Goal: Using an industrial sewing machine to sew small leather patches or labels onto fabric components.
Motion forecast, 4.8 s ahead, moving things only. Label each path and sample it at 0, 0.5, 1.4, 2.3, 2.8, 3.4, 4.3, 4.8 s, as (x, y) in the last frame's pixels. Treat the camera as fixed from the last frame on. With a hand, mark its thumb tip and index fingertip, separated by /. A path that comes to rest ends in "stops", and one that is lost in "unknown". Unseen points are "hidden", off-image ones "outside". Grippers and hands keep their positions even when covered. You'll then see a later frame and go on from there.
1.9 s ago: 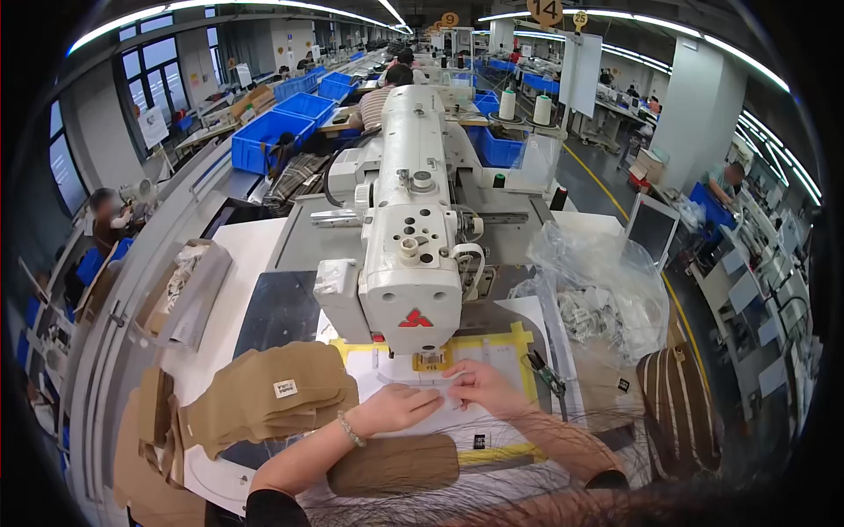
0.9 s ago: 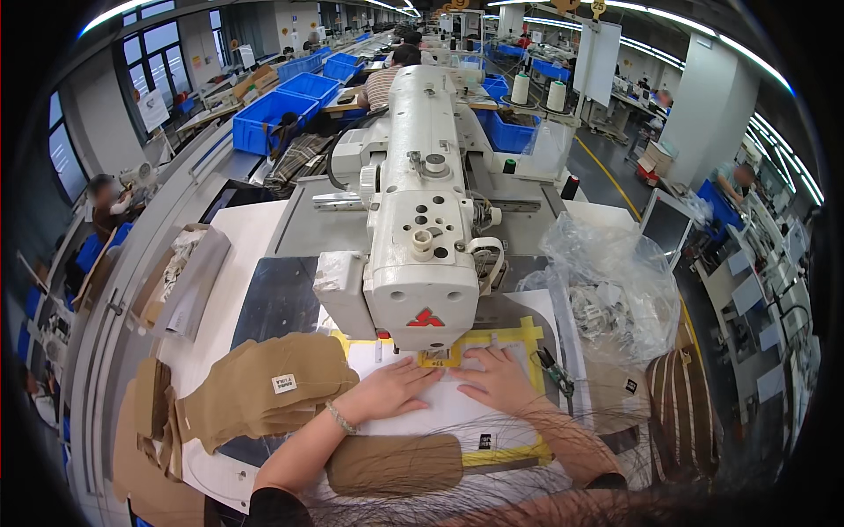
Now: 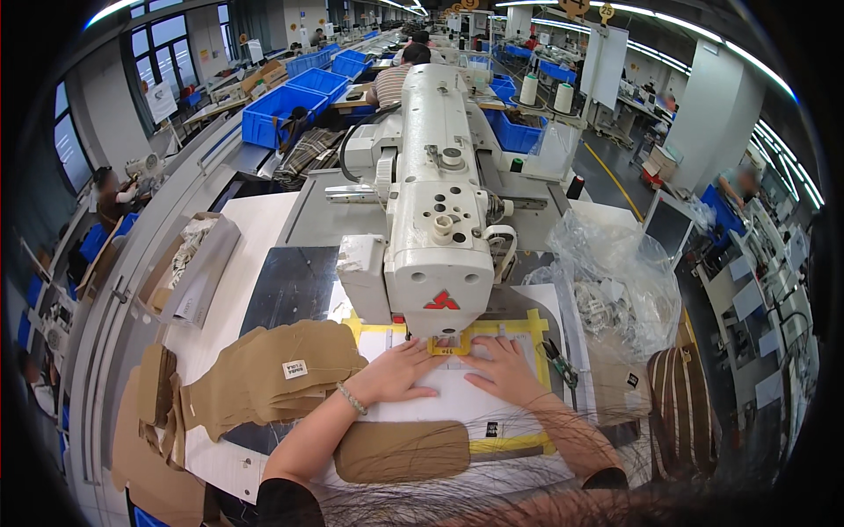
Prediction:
left hand: (437, 394)/(445, 353) (436, 395)/(448, 357) (438, 396)/(452, 354) (438, 394)/(451, 353) (438, 392)/(451, 353) (433, 396)/(451, 356) (427, 439)/(437, 422) (427, 441)/(440, 422)
right hand: (469, 380)/(465, 361) (470, 380)/(465, 360) (474, 391)/(464, 358) (474, 389)/(463, 357) (469, 388)/(465, 356) (471, 392)/(466, 355) (468, 451)/(469, 423) (461, 455)/(462, 425)

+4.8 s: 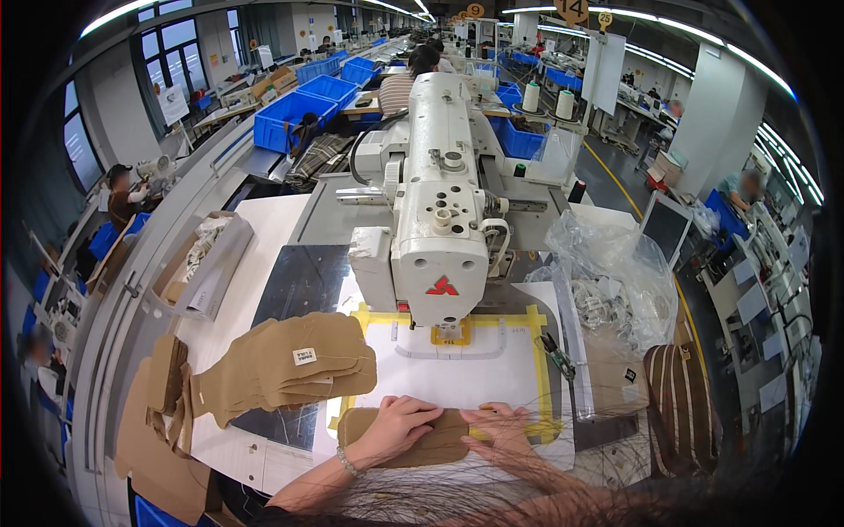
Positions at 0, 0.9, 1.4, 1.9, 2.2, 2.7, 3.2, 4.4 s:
brown rounded fabric piece: (409, 444) (406, 442) (406, 442) (405, 442) (405, 438) (405, 436) (440, 378) (450, 333)
left hand: (428, 430)/(441, 411) (464, 429)/(451, 417) (459, 425)/(454, 411) (454, 425)/(455, 404) (460, 444)/(462, 394) (374, 450)/(376, 403) (391, 380)/(400, 370) (405, 335)/(401, 328)
right hand: (461, 445)/(462, 415) (475, 434)/(465, 407) (475, 433)/(468, 405) (472, 436)/(468, 407) (450, 455)/(452, 426) (465, 446)/(454, 437) (490, 378)/(478, 371) (495, 332)/(489, 323)

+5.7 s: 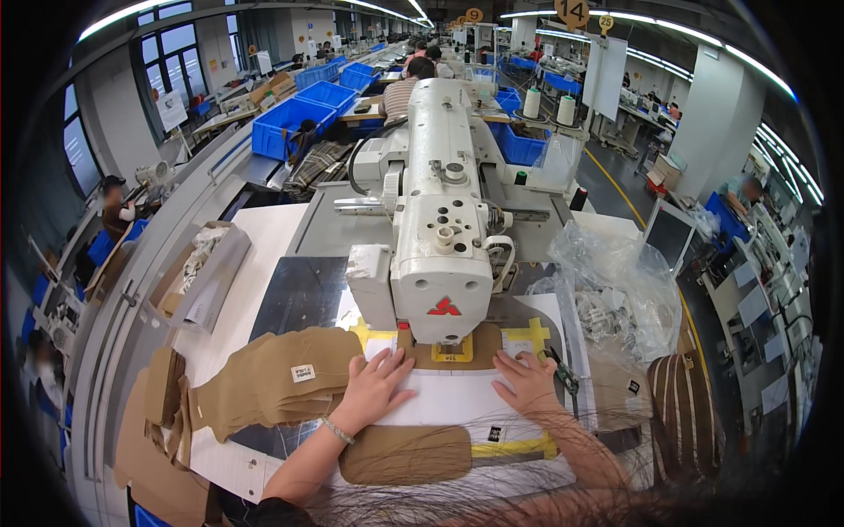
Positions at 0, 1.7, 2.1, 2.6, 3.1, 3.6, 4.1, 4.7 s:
small printed label: (496, 433) (493, 423) (463, 402) (462, 397) (452, 383) (448, 364) (450, 356) (447, 351)
left hand: (411, 393)/(410, 362) (480, 425)/(486, 415) (448, 406)/(449, 402) (448, 399)/(457, 392) (447, 389)/(443, 378) (437, 375)/(448, 369) (440, 380)/(446, 361) (438, 381)/(444, 360)
right hand: (495, 386)/(499, 361) (489, 434)/(496, 422) (476, 403)/(474, 400) (468, 400)/(466, 394) (455, 391)/(457, 384) (459, 368)/(456, 363) stops

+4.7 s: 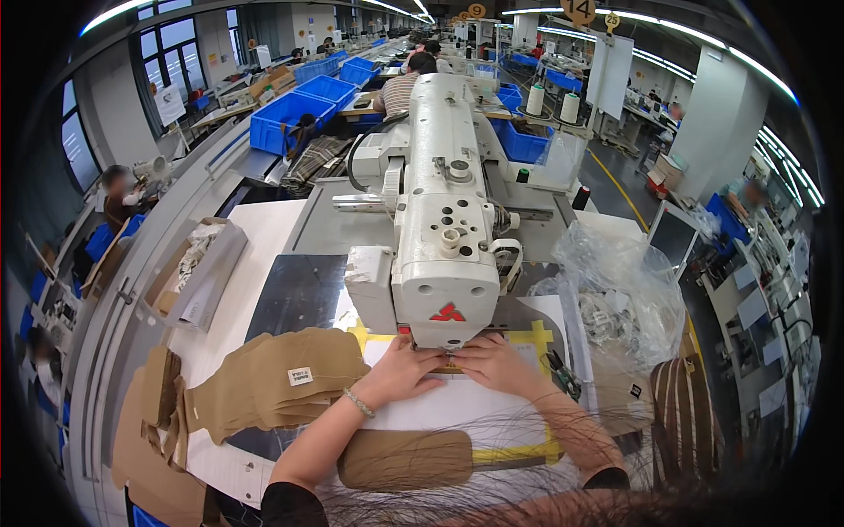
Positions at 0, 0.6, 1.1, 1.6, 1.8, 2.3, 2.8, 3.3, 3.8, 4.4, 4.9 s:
left hand: (439, 383)/(446, 362) (425, 380)/(431, 355) (423, 379)/(423, 356) (424, 382)/(423, 358) (421, 382)/(420, 358) (404, 375)/(406, 354) (420, 384)/(424, 358) (427, 381)/(439, 358) (428, 380)/(441, 357) (427, 376)/(439, 358) (426, 369)/(437, 351)
right hand: (465, 370)/(457, 359) (466, 369)/(451, 359) (467, 368)/(454, 359) (468, 369)/(452, 361) (467, 370)/(453, 360) (468, 362)/(452, 349) (470, 367)/(464, 356) (462, 377)/(451, 356) (463, 375)/(451, 359) (471, 366)/(465, 357) (471, 354)/(470, 348)

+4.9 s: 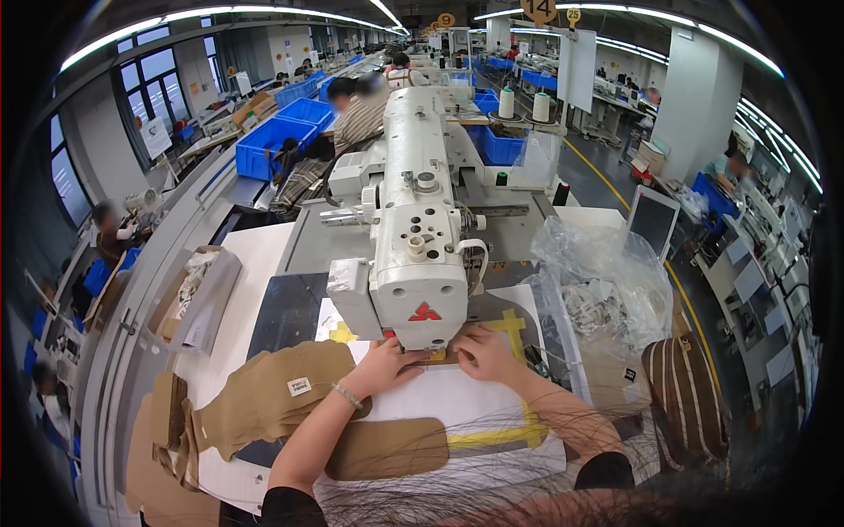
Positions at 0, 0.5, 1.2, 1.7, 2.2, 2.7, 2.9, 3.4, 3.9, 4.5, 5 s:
brown rounded fabric piece: (431, 349) (427, 347) (436, 353) (373, 387) (349, 396) (347, 391) (344, 390) (345, 389) (301, 382) stops
small printed label: hidden hidden (438, 352) (375, 391) (351, 402) (348, 397) (346, 397) (347, 394) (307, 391) stops
green and black thread snips: (538, 362) (538, 362) (538, 362) (549, 366) (474, 405) (421, 378) (414, 370) (408, 371) (486, 356) (536, 355) (542, 363)
left hand: (419, 374)/(428, 355) (392, 363)/(393, 349) (401, 356)/(390, 345) (349, 416)/(343, 400) (317, 424)/(310, 410) (315, 419)/(308, 405) (314, 417)/(306, 404) (313, 415)/(305, 400) (260, 394)/(250, 375) (463, 406)/(474, 392) (484, 399)/(487, 390)
right hand: (460, 355)/(459, 349) (480, 347)/(477, 344) (486, 357)/(487, 358) (546, 376)/(555, 371) (489, 403)/(479, 387) (423, 384)/(424, 369) (430, 376)/(433, 367) (425, 377)/(415, 361) (491, 367)/(492, 345) (523, 380)/(525, 372) (506, 392)/(511, 381)

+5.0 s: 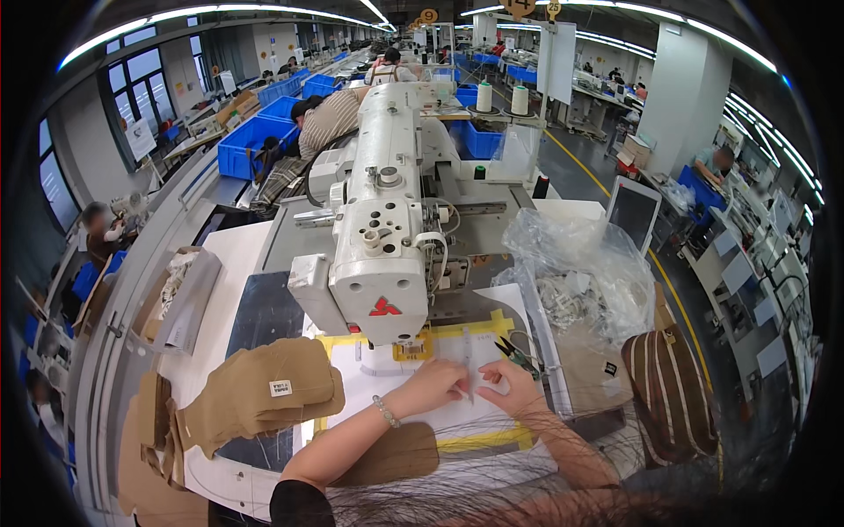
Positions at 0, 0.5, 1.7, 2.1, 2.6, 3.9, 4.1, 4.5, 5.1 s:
small clear plastic film: (471, 383) (455, 373) (425, 361) (421, 358) (418, 357) (411, 349) stops
left hand: (458, 395)/(462, 386) (426, 387)/(446, 374) (412, 398)/(418, 364) (413, 399)/(418, 365) (413, 398)/(420, 365) (394, 434)/(398, 399) (404, 447)/(410, 421) (403, 447)/(410, 424) (407, 461)/(419, 409)
right hand: (480, 388)/(485, 376) (454, 376)/(462, 359) (455, 366)/(445, 357) (455, 372)/(443, 363) (446, 390)/(433, 367) (450, 397)/(437, 384) (458, 435)/(441, 428) (448, 468)/(431, 443) (441, 457)/(410, 439)

